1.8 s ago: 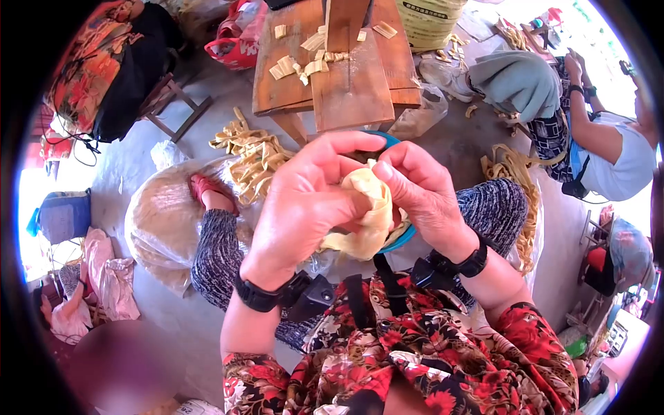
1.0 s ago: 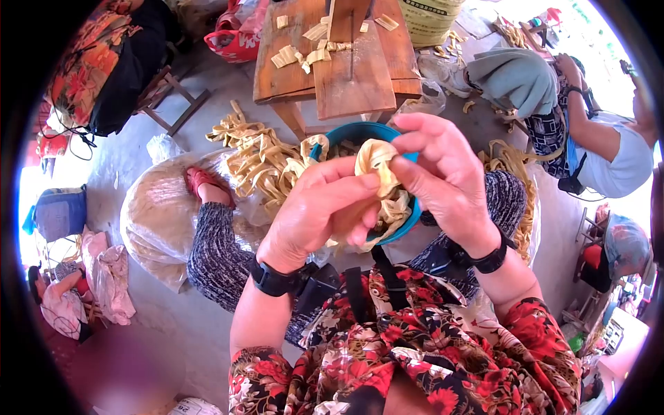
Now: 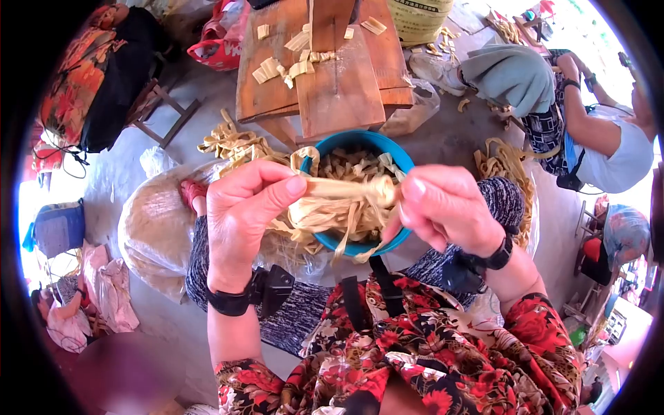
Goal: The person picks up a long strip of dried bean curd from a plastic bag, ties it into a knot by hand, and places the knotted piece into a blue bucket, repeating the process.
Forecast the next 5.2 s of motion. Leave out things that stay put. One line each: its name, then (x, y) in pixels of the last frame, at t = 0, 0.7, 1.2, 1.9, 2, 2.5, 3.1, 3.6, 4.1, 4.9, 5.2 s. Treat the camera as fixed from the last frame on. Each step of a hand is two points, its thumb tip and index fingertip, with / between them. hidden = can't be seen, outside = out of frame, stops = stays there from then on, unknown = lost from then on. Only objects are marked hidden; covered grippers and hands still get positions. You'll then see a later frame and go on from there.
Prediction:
long dried bean curd strip: (337, 189) (338, 79) (377, 128) (353, 169) (367, 167) (365, 186) (360, 186) (337, 87) (356, 131) (356, 179) (361, 209)
left hand: (298, 180)/(298, 179) (315, 78)/(307, 86) (332, 159)/(342, 164) (350, 173)/(352, 160) (356, 179)/(356, 159) (358, 191)/(376, 195) (331, 192)/(328, 180) (314, 94)/(306, 99) (335, 168)/(335, 149) (353, 187)/(355, 169) (342, 188)/(347, 172)
right hand: (415, 178)/(415, 220) (364, 79)/(378, 91) (435, 79)/(411, 94) (368, 186)/(374, 149) (377, 175)/(379, 141) (393, 174)/(385, 150) (398, 163)/(381, 191) (366, 84)/(374, 94) (412, 88)/(393, 99) (372, 183)/(377, 146) (385, 195)/(361, 159)

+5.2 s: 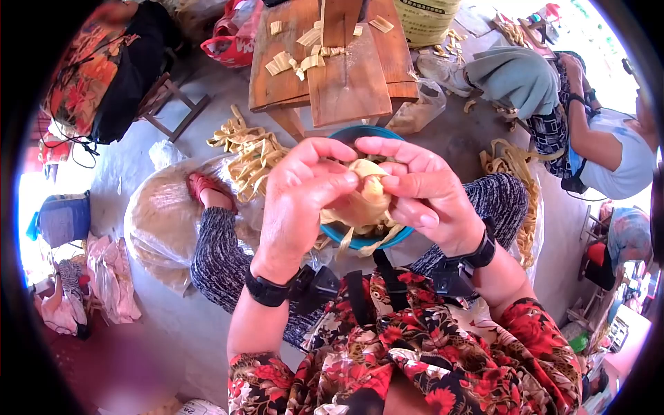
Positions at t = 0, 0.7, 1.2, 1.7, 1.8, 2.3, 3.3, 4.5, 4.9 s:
long dried bean curd strip: (367, 192) (357, 179) (351, 124) (314, 176) (318, 184) (387, 177) (377, 200) (350, 147) (315, 168)
left hand: (349, 171)/(354, 157) (328, 181)/(326, 177) (325, 123)/(319, 123) (311, 82)/(301, 95) (324, 84)/(318, 97) (362, 163)/(365, 167) (356, 181)/(366, 165) (321, 144)/(316, 144) (314, 75)/(307, 88)
right hand: (390, 177)/(368, 146) (419, 158)/(400, 177) (380, 118)/(392, 143) (381, 76)/(394, 87) (373, 86)/(386, 93) (438, 143)/(418, 149) (403, 184)/(380, 147) (386, 141)/(392, 169) (377, 71)/(388, 77)

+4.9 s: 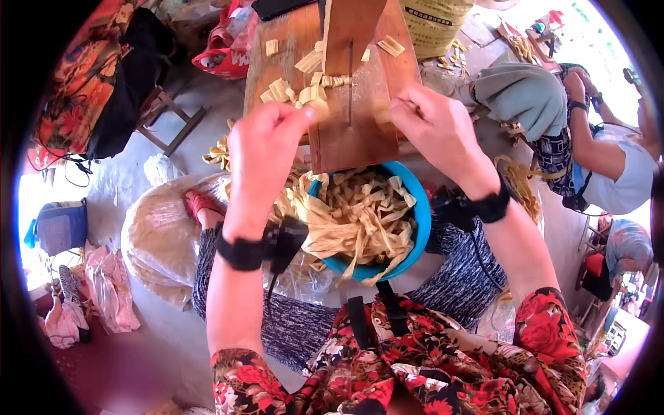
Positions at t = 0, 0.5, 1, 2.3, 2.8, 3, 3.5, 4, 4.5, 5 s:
long dried bean curd strip: (320, 218) (402, 228) (371, 241) (388, 234) (392, 237) (380, 227) (386, 251) (394, 273) (359, 173) (360, 140)
left hand: (317, 113)/(308, 125) (360, 239)/(365, 232) (369, 238)/(368, 214) (387, 245)/(390, 240) (360, 257)/(356, 245) (345, 247)/(340, 230) (377, 247)/(375, 231) (369, 272)/(364, 264) (326, 179)/(319, 180) (348, 141)/(339, 146)
right hand: (387, 109)/(399, 113) (462, 207)/(439, 206) (396, 227)/(396, 200) (411, 243)/(409, 244) (434, 220)/(405, 247) (433, 218)/(397, 234) (407, 257)/(394, 265) (410, 265)/(396, 283) (398, 177)/(401, 191) (384, 137)/(386, 134)

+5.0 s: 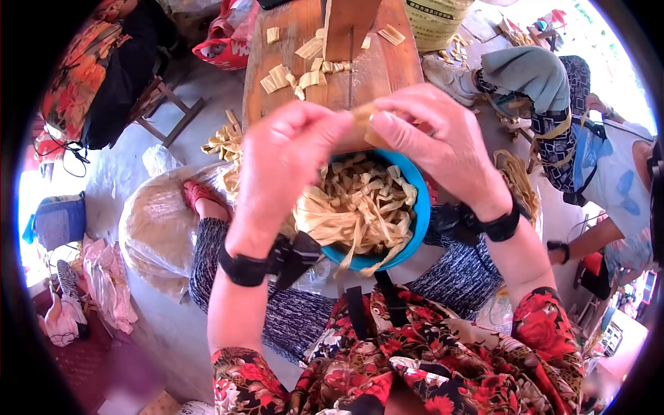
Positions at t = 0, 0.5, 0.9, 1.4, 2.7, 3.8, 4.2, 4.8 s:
long dried bean curd strip: (361, 119) (380, 255) (379, 240) (383, 243) (353, 101) (380, 250) (384, 211) (385, 212)
left hand: (348, 120)/(340, 126) (374, 229)/(374, 211) (376, 222)/(374, 203) (366, 230)/(380, 213) (326, 108)/(314, 112) (384, 240)/(379, 212) (370, 214)/(374, 188) (383, 233)/(377, 225)
right hand: (385, 115)/(387, 115) (425, 249)/(406, 248) (390, 207)/(388, 208) (410, 237)/(389, 188) (386, 98)/(393, 109) (396, 216)/(387, 211) (405, 207)/(399, 169) (408, 228)/(409, 242)

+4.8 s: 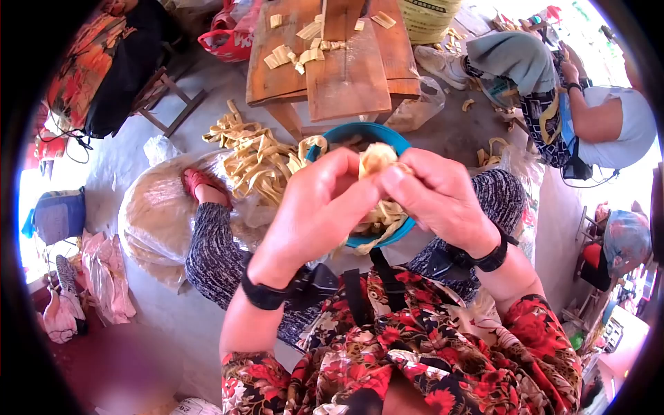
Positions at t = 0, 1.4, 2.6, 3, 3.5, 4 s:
long dried bean curd strip: (378, 162) (348, 144) (374, 195) (374, 175) (364, 173) (374, 188)
left hand: (376, 182)/(370, 179) (350, 138)/(348, 114) (374, 176)/(366, 152) (362, 176)/(361, 150) (373, 168)/(382, 178) (347, 203)/(343, 195)
right hand: (400, 173)/(403, 193) (433, 63)/(409, 83) (389, 159)/(381, 172) (394, 173)/(386, 137) (397, 176)/(404, 184) (415, 158)/(394, 182)

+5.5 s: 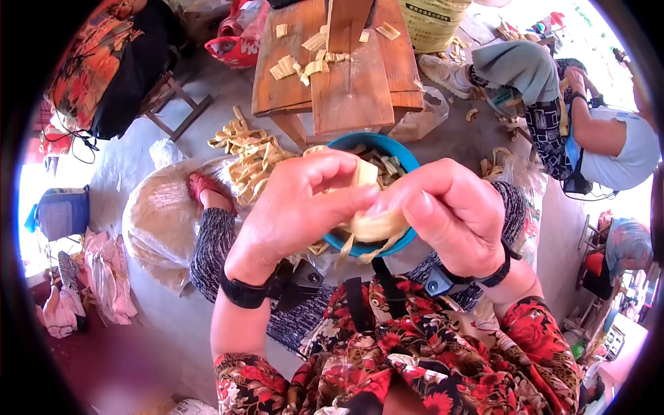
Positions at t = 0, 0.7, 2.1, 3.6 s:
long dried bean curd strip: (371, 213) (377, 191) (353, 118) (357, 202)
left hand: (355, 186)/(358, 174) (359, 186)/(361, 159) (324, 120)/(317, 122) (352, 197)/(350, 178)
right hand: (412, 181)/(406, 179) (397, 187)/(386, 145) (382, 119)/(391, 137) (383, 194)/(382, 172)

